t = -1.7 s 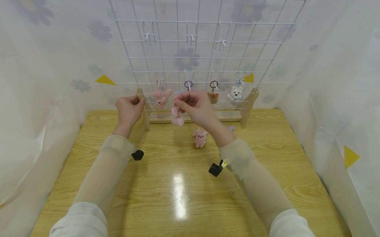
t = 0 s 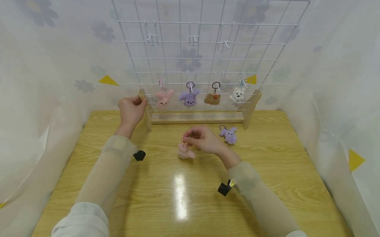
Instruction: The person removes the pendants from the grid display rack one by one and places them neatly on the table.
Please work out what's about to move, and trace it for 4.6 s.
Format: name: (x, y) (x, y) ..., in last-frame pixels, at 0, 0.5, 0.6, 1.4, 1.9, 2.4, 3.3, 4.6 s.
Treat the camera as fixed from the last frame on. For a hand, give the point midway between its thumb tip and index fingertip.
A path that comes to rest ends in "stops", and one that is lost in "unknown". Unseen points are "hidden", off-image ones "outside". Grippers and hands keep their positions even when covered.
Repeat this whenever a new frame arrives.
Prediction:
pink plush bunny keychain: (185, 152) (185, 146) (184, 146) (183, 141) (186, 141) stops
right hand: (185, 139) (185, 129) (184, 128) (183, 121) (186, 121) (192, 120) (222, 109) (242, 87)

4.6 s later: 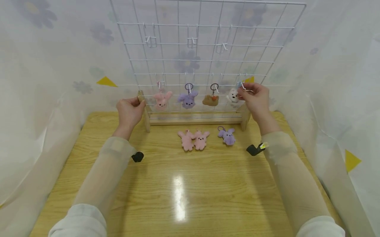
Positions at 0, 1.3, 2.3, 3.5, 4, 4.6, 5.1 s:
white plush bear keychain: (233, 97) (235, 100) (230, 111) (195, 131) (186, 137) (171, 143) (167, 149)
right hand: (240, 88) (243, 90) (238, 102) (202, 123) (190, 129) (174, 137) (169, 141)

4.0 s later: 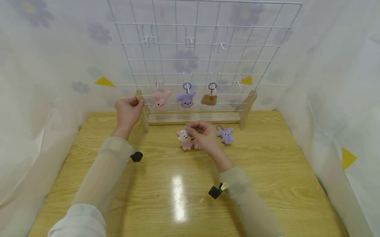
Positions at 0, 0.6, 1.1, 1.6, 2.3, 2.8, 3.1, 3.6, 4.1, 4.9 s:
white plush bear keychain: (184, 136) (170, 143) (165, 148) (166, 144) (165, 139) stops
right hand: (188, 129) (173, 137) (168, 140) (167, 133) (169, 127) (183, 122) (196, 113) (214, 97) (216, 92) (215, 90)

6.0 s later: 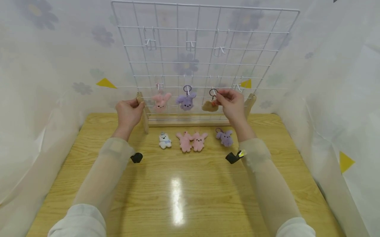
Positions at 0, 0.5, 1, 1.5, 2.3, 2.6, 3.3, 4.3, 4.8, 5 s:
brown plush capybara keychain: (210, 106) (212, 109) (214, 116) (216, 128) (224, 144) (228, 151) (235, 165) (227, 160) stops
right hand: (218, 94) (220, 97) (222, 105) (224, 119) (233, 137) (237, 143) (246, 158) (234, 151) (231, 147) (231, 144)

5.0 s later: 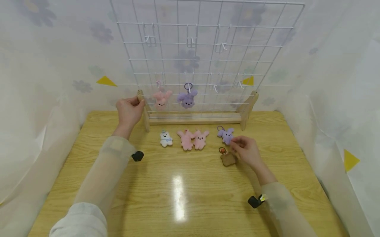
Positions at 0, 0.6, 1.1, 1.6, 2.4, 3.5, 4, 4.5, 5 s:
purple plush bunny keychain: (188, 101) (188, 101) (188, 101) (188, 101) (187, 101) (187, 103) (188, 105) (190, 110) (195, 120)
right hand: (232, 142) (225, 128) (210, 114) (198, 103) (193, 92) (192, 89) (194, 92) (196, 96) (201, 108)

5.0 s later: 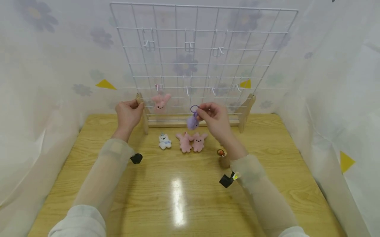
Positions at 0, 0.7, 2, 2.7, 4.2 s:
purple plush bunny keychain: (193, 122) (198, 139) (205, 166) (206, 174) (203, 167)
right hand: (199, 110) (205, 130) (214, 159) (214, 166) (203, 149)

